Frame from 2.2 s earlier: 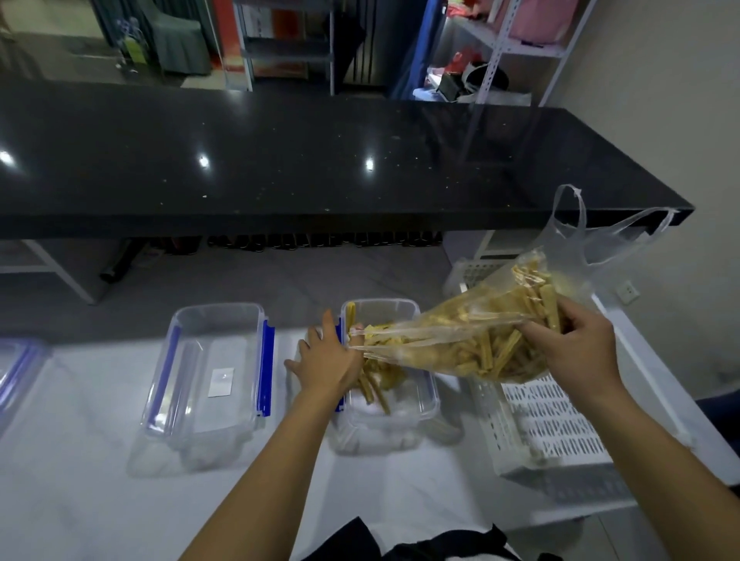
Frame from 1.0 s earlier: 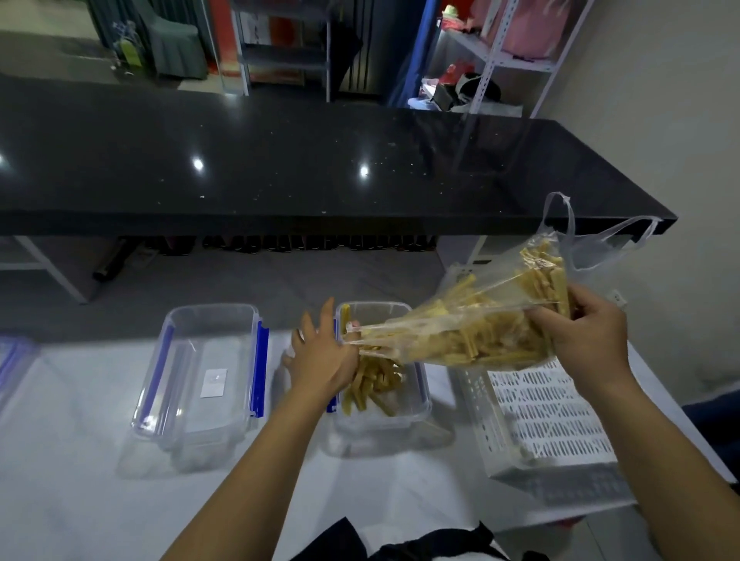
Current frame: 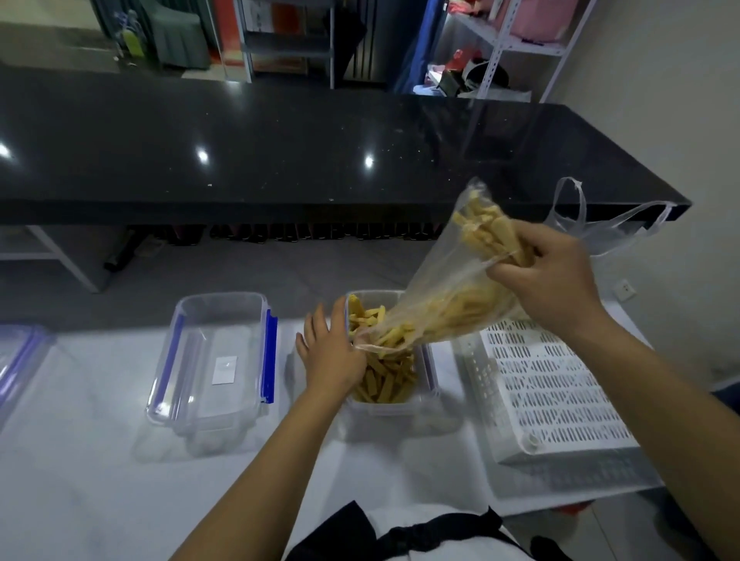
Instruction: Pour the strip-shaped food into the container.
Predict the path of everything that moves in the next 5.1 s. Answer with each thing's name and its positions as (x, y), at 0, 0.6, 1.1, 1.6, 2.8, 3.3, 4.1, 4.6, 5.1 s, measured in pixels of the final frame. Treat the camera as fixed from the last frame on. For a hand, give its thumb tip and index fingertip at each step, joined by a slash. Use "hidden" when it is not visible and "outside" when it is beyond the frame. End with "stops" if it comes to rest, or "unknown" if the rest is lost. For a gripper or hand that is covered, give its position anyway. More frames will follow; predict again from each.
clear plastic bag for yellow food strips: (453, 278) (420, 287) (414, 297) (410, 298) (408, 281) (416, 273) (427, 221) (443, 170) (450, 222)
left hand: (363, 329)/(340, 297) (365, 300)/(342, 263) (381, 229)/(389, 224) (361, 226)/(367, 221) (378, 280)/(357, 225) (370, 251)/(375, 255) (366, 215)/(375, 215) (362, 168)/(369, 172) (368, 222)/(372, 221)
right hand: (490, 265)/(485, 231) (441, 260)/(424, 228) (432, 276)/(418, 247) (445, 294)/(452, 284) (447, 304)/(438, 303) (456, 305)/(448, 300) (471, 266)/(458, 268) (495, 232)/(472, 232) (513, 263)/(513, 267)

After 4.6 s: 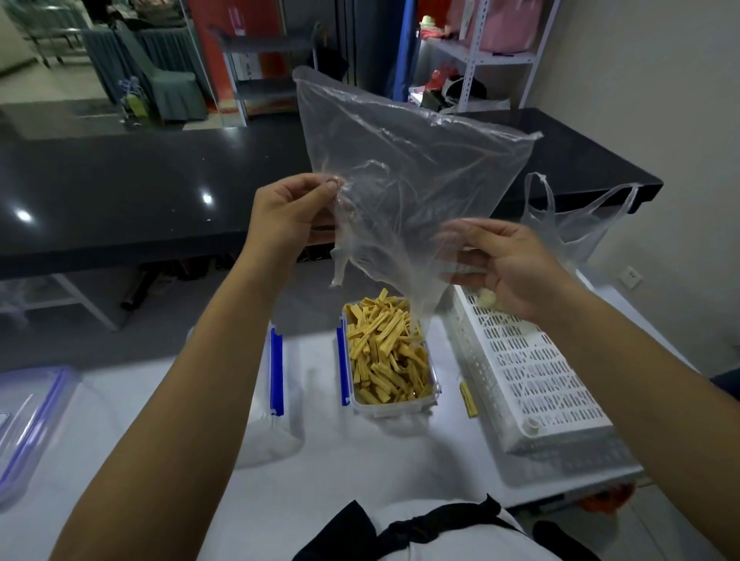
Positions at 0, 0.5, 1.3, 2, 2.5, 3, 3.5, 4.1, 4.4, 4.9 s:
clear plastic bag for yellow food strips: (405, 179) (420, 224) (624, 351) (566, 381) (567, 362) stops
single yellow food strip: (468, 399) (468, 399) (468, 399) (468, 399) (468, 399) (467, 404) (409, 385) hidden hidden hidden
left hand: (334, 187)/(342, 189) (348, 234)/(351, 232) (572, 347)/(548, 304) (568, 384)/(536, 351) (470, 417)/(466, 403) (478, 403)/(465, 405) (416, 392)/(403, 383) (337, 306)/(347, 330) (343, 298)/(354, 325) (332, 311)/(343, 332)
right hand: (459, 227)/(441, 231) (484, 255)/(484, 258) (674, 313)/(692, 287) (580, 372)/(562, 342) (579, 396)/(527, 363) (557, 404)/(519, 387) (553, 389)/(518, 366) (429, 294)/(423, 315) (415, 289)/(412, 319) (406, 321)/(402, 332)

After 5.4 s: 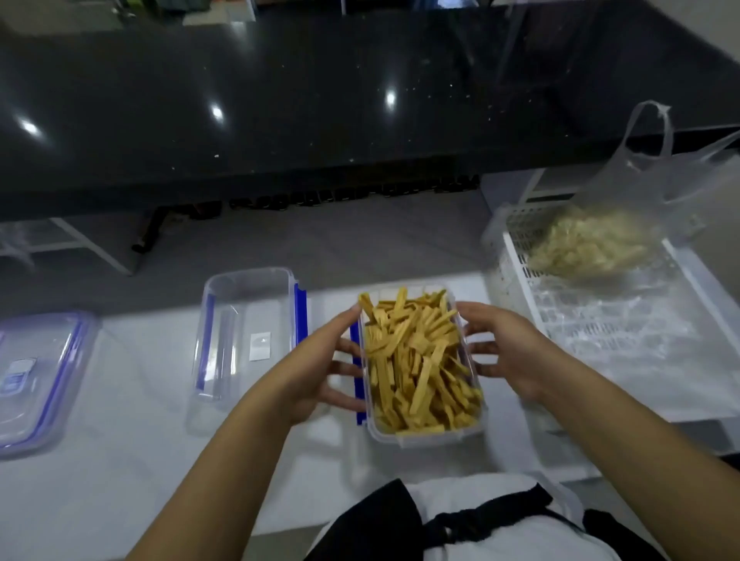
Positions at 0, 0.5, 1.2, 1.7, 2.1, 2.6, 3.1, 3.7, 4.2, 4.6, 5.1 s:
left hand: (366, 304)/(376, 331) (370, 306)/(379, 336) (371, 306)/(383, 329) (374, 314)/(385, 329) (357, 334)/(355, 312) (376, 300)/(374, 285) (377, 313)/(378, 305) (374, 312)/(371, 308) (384, 314)/(384, 310) (404, 319)/(408, 316) (400, 357)/(398, 317)
right hand: (453, 309)/(441, 315) (449, 308)/(435, 304) (442, 305)/(433, 299) (446, 309)/(438, 310) (450, 372)/(459, 316) (446, 401)/(437, 356) (441, 407)/(430, 372) (433, 405)/(428, 371) (435, 406)/(427, 369) (454, 384)/(451, 352) (407, 399)/(413, 338)

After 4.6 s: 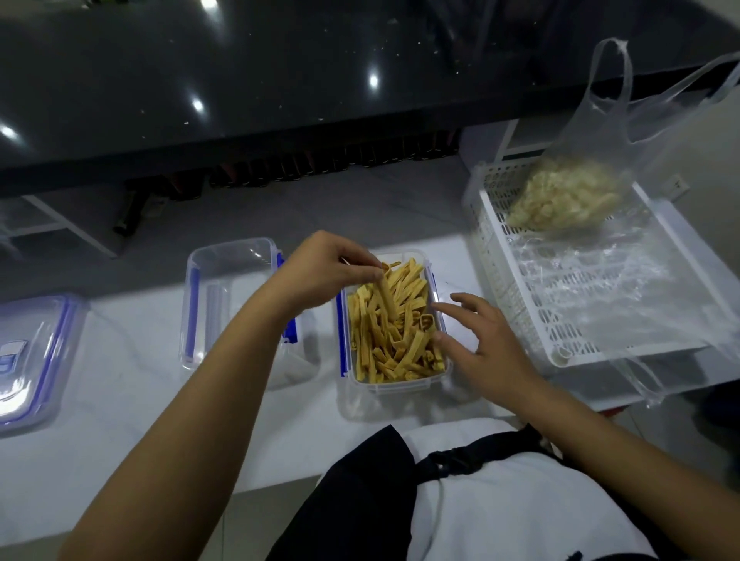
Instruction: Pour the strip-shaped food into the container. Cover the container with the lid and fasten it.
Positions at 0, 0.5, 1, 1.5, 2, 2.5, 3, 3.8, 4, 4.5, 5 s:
clear lid with blue rim: (25, 361) (25, 361) (25, 361) (25, 361) (25, 361) (9, 360) outside (366, 333) (387, 303) (387, 306) (392, 320)
left hand: (381, 272)/(385, 268) (382, 313)/(378, 276) (371, 307)/(362, 267) (342, 381)/(314, 346) (170, 384)/(112, 360) (62, 391)/outside (27, 387)/outside (326, 371)/(316, 319) (351, 356)/(348, 317) (354, 336)/(336, 304) (354, 374)/(354, 336)
right hand: (434, 333)/(431, 305) (389, 349)/(395, 295) (386, 322)/(393, 273) (372, 351)/(365, 298) (316, 353)/(310, 291) (82, 465)/(80, 410) (33, 459)/(34, 392) (409, 336)/(414, 291) (416, 310)/(422, 263) (381, 320)/(402, 276) (348, 350)/(391, 288)

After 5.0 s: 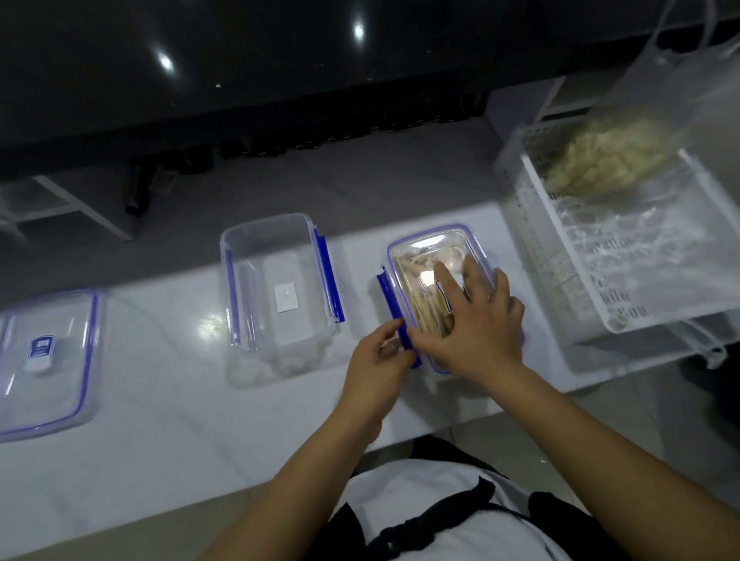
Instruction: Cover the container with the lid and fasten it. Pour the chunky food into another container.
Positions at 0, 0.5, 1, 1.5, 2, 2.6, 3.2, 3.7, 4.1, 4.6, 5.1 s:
clear container with blue latches: (439, 301) (438, 310) (434, 313) (442, 320) (440, 320) (432, 324) (418, 252) (409, 247) (402, 275) stops
clear lid with blue rim: (445, 295) (439, 305) (434, 310) (446, 316) (444, 315) (438, 316) (423, 244) (414, 239) (428, 254) stops
plastic bag of pale food chunks: (613, 150) (613, 150) (613, 150) (613, 150) (613, 150) (613, 150) (613, 150) (613, 150) (613, 150) (613, 150) (627, 141)
left hand: (412, 350)/(408, 313) (407, 362)/(404, 319) (424, 342)/(396, 300) (422, 341)/(384, 289) (415, 342)/(380, 290) (406, 340)/(373, 289) (392, 271)/(374, 235) (393, 269)/(381, 236) (487, 208)/(491, 135) (668, 33)/outside outside
right hand: (407, 328)/(441, 262) (409, 347)/(435, 273) (430, 315)/(431, 281) (480, 320)/(509, 281) (483, 321)/(488, 288) (476, 321)/(487, 287) (460, 265)/(460, 226) (455, 249)/(452, 227) (630, 159)/(649, 127) outside outside

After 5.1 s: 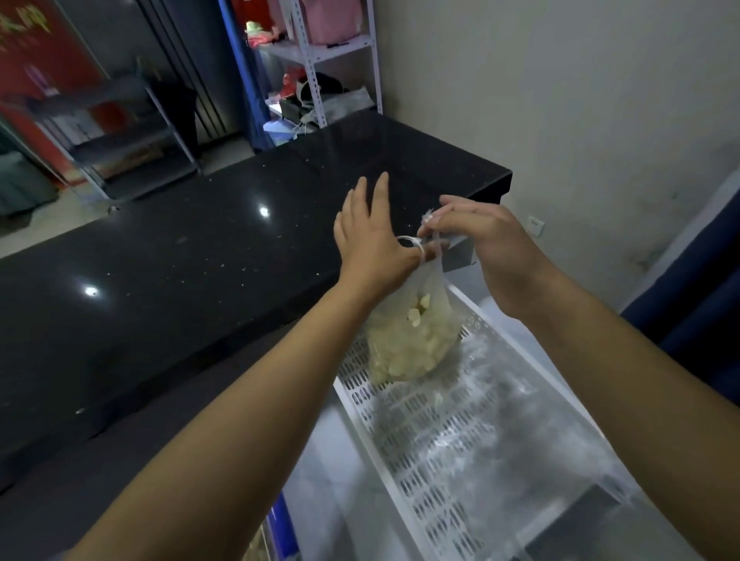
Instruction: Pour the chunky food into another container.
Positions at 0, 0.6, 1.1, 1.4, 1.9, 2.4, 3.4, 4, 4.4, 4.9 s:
plastic bag of pale food chunks: (410, 326) (420, 336) (298, 526) (233, 550) (199, 536) (201, 539) (184, 514) (206, 523) (201, 525) (207, 535)
left hand: (443, 237)/(383, 171) (454, 142)/(353, 70) outside outside outside outside outside outside outside outside
right hand: (436, 222)/(417, 235) (490, 390)/(492, 367) outside/(306, 536) outside outside outside outside outside outside/(99, 540) outside

